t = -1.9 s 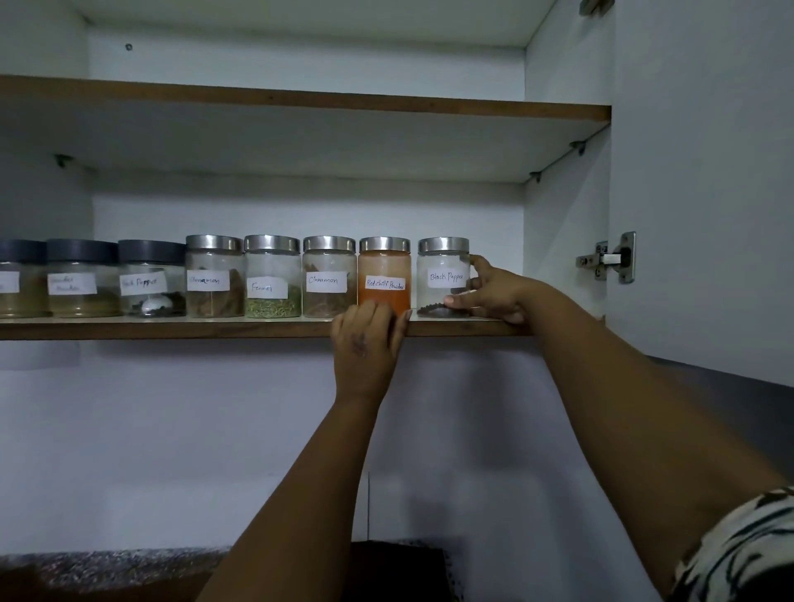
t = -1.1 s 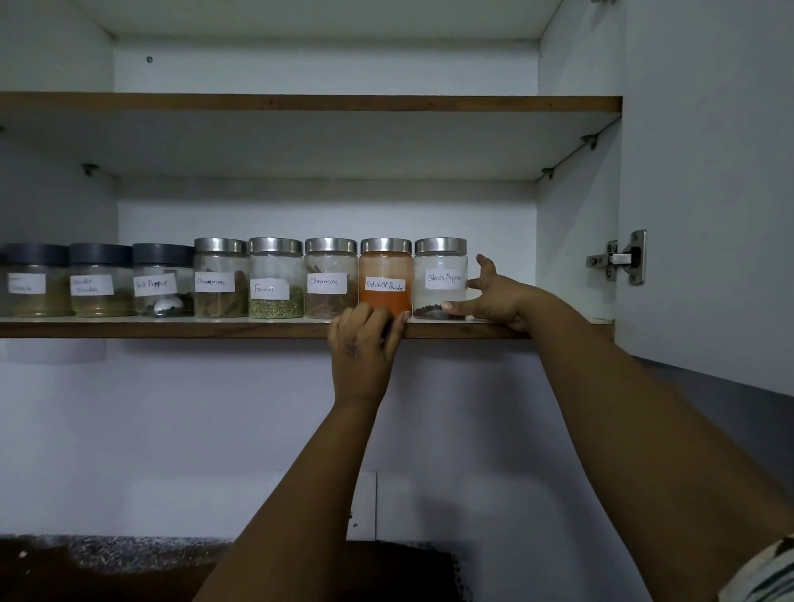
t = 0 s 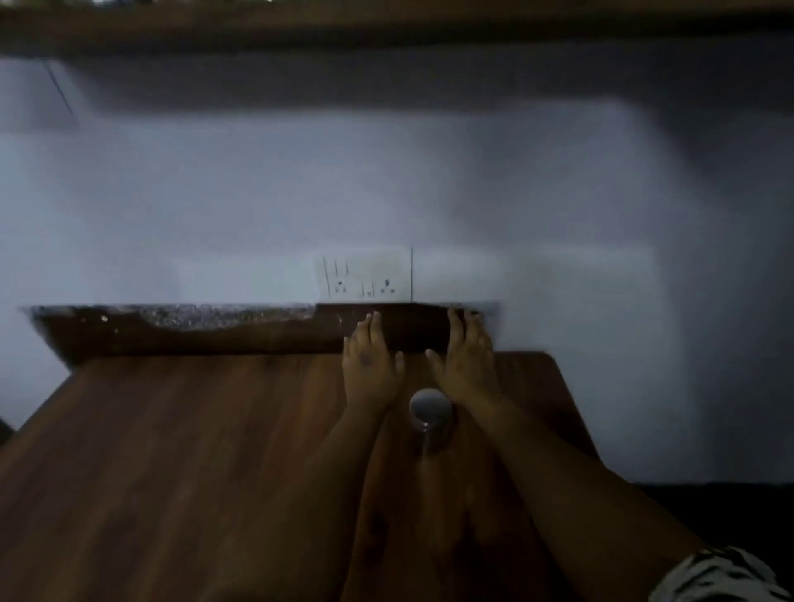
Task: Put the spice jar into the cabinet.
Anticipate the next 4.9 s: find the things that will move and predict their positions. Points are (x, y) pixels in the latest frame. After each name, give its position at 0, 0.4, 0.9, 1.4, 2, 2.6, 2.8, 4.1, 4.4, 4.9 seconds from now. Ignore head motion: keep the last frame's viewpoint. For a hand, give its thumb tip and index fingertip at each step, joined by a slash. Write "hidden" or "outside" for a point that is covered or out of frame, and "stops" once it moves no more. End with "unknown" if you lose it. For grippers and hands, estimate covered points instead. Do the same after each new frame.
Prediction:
steel-lidded cloves jar: (431, 418) (416, 415) (396, 349) (406, 328) (423, 316) (458, 285) (479, 286) outside outside outside
left hand: (400, 353)/(375, 316) (391, 430)/(372, 390) (405, 387)/(395, 357) (426, 370)/(403, 325) (437, 354)/(423, 307) (466, 324)/(427, 265) (474, 321)/(438, 260) outside outside/(521, 3) outside/(514, 11)
right hand: (425, 348)/(453, 306) (410, 437)/(421, 392) (384, 338)/(414, 331) (394, 308)/(417, 305) (429, 276)/(427, 284) (461, 323)/(469, 266) (476, 326)/(482, 261) outside outside outside

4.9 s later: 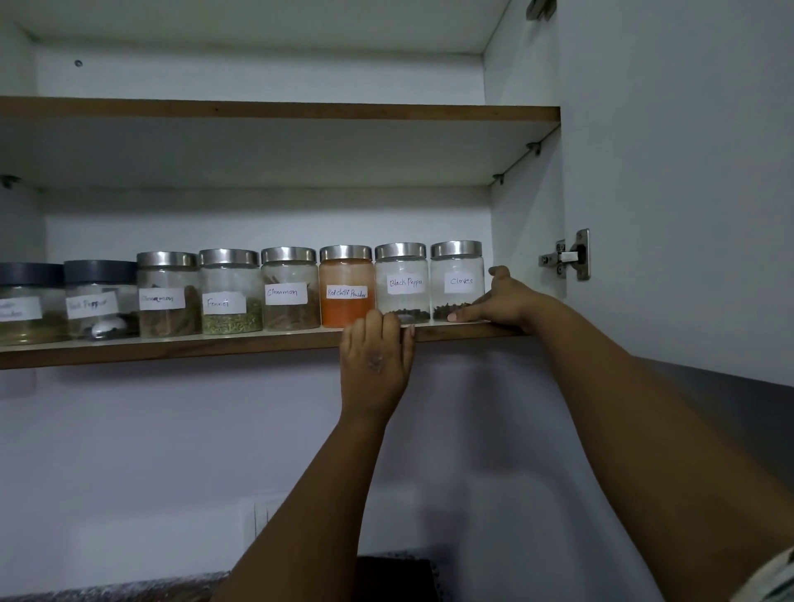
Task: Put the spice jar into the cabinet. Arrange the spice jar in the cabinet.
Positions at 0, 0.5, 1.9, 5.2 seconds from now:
left hand: (401, 326)/(392, 335) (402, 327)/(391, 336) (147, 362)/(136, 351) (59, 227)/(59, 233)
right hand: (449, 317)/(492, 273) (447, 317)/(483, 283) (170, 370)/(194, 326) (104, 197)/(104, 194)

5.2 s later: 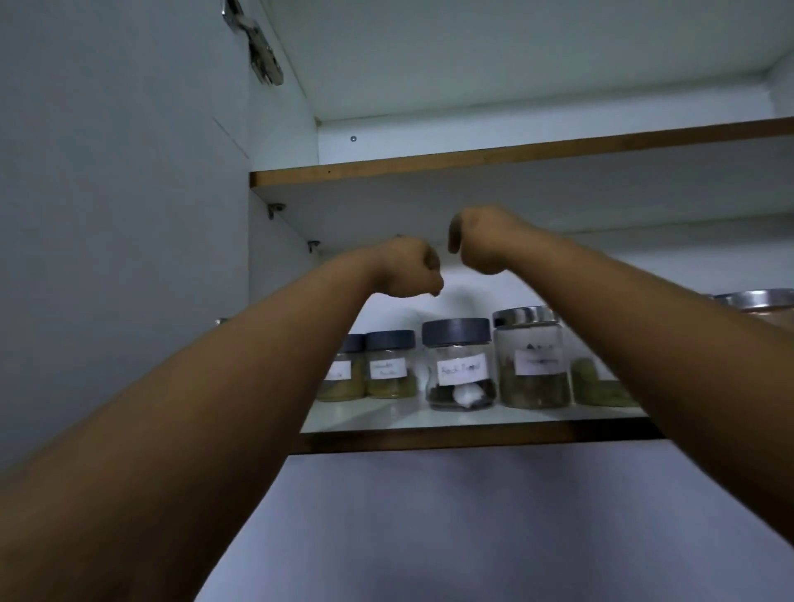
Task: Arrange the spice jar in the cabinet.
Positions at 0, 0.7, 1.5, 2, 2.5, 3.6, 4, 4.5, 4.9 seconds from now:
grey-lidded black pepper jar: (458, 364) (460, 364) (446, 362) (447, 362) (447, 363) (442, 355) stops
steel-lidded cinnamon jar: (531, 357) (521, 359) (498, 357) (496, 359) (496, 358) (540, 365) stops
steel-lidded fennel jar: (600, 379) (600, 379) (600, 379) (600, 379) (600, 379) (600, 379) (624, 359) (599, 356) (563, 355)
steel-lidded cinnamon jar: (693, 336) (693, 336) (693, 336) (693, 336) (693, 336) (693, 336) (683, 352) (637, 352) (597, 353)
left hand: (436, 283)/(434, 289) (471, 342)/(462, 330) (455, 341)/(449, 332) (454, 340)/(449, 331) (458, 336)/(447, 331) (617, 279)/(612, 258) (647, 300)/(615, 300) (597, 315)/(598, 310) (564, 322)/(562, 317)
right hand: (471, 250)/(455, 247) (519, 310)/(512, 307) (488, 326)/(490, 318) (492, 326)/(490, 316) (477, 317)/(489, 318) (679, 253)/(643, 247) (654, 299)/(666, 297) (634, 308)/(647, 308) (603, 317)/(608, 315)

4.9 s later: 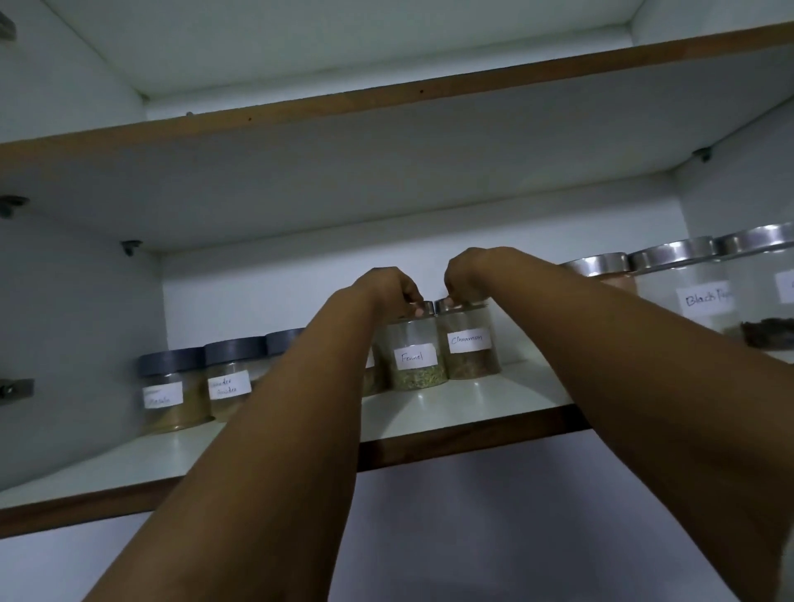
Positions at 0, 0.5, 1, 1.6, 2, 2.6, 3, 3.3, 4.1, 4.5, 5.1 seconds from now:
steel-lidded black pepper jar: (685, 285) (685, 285) (685, 285) (685, 285) (685, 285) (686, 303) (608, 312) (580, 316) stops
steel-lidded cloves jar: (765, 288) (765, 288) (765, 288) (765, 288) (765, 288) (765, 288) (765, 288) (765, 288) (765, 288) (765, 288) (730, 288)
red chilli powder jar: (603, 272) (603, 272) (603, 272) (603, 272) (603, 272) (622, 316) (558, 322) (531, 325) stops
left hand: (418, 309)/(420, 303) (419, 306)/(414, 298) (413, 305)/(410, 290) (423, 247)/(416, 221) (585, 225)/(573, 160) (619, 259)/(610, 252) (547, 285)/(550, 271) (527, 290)/(528, 276) (528, 266)/(525, 263) (721, 192)/(704, 142) (778, 330)/(759, 364)
right hand: (463, 299)/(471, 296) (442, 298)/(452, 291) (455, 306)/(451, 294) (442, 234)/(441, 211) (634, 186)/(596, 178) (661, 252)/(636, 247) (600, 273)/(577, 265) (568, 283)/(551, 273) (559, 277)/(539, 249) (668, 163)/(652, 141) (728, 236)/(698, 235)

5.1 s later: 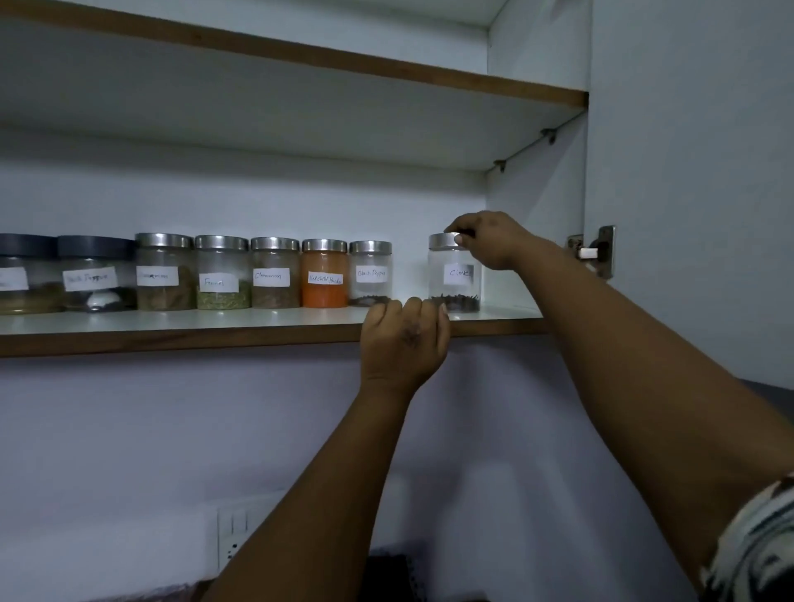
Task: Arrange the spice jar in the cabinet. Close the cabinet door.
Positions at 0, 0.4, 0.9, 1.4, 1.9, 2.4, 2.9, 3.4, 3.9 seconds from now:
steel-lidded cloves jar: (454, 272) (424, 273) (412, 273) (413, 273) (411, 275) (411, 275) (411, 275) (411, 275) hidden
wooden cabinet door with white inside: (695, 180) (695, 180) (695, 180) (695, 180) (695, 180) (695, 180) (695, 180) outside outside
left hand: (432, 301)/(421, 322) (432, 304)/(421, 317) (431, 304)/(419, 318) (431, 304)/(420, 316) (429, 307)/(420, 318) (400, 325)/(401, 337) (718, 402)/(628, 315) unknown
right hand: (457, 234)/(449, 229) (432, 247)/(421, 238) (422, 251)/(411, 242) (419, 248)/(418, 240) (423, 249)/(441, 211) (446, 293)/(441, 253) outside unknown

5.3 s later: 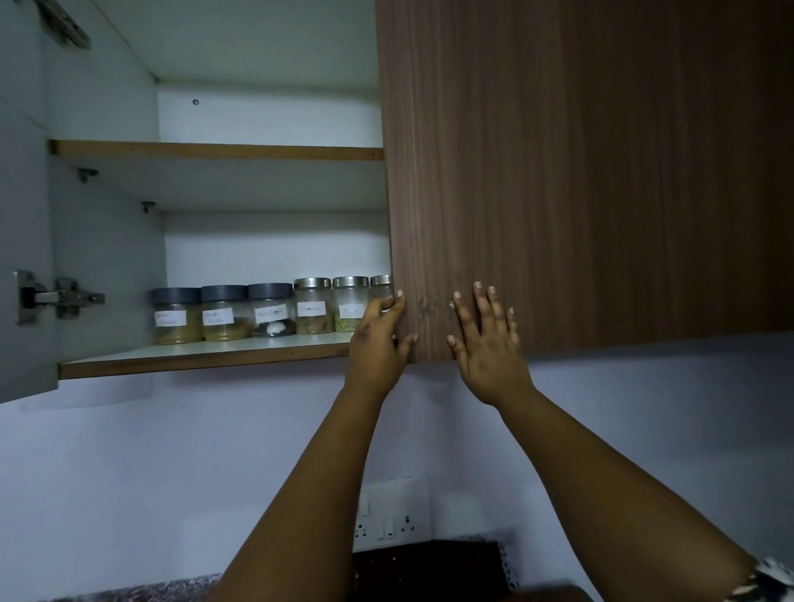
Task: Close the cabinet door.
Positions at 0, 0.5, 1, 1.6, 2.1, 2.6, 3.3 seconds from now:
wooden cabinet door with white inside: (558, 174) (544, 147) stops
wooden cabinet door with white inside: (25, 199) (25, 199) (25, 199) outside (1, 68) (188, 129) (203, 182)
left hand: (411, 336)/(400, 295) (313, 490)/(246, 403) unknown
right hand: (453, 335)/(464, 293) (376, 439)/(390, 389) unknown

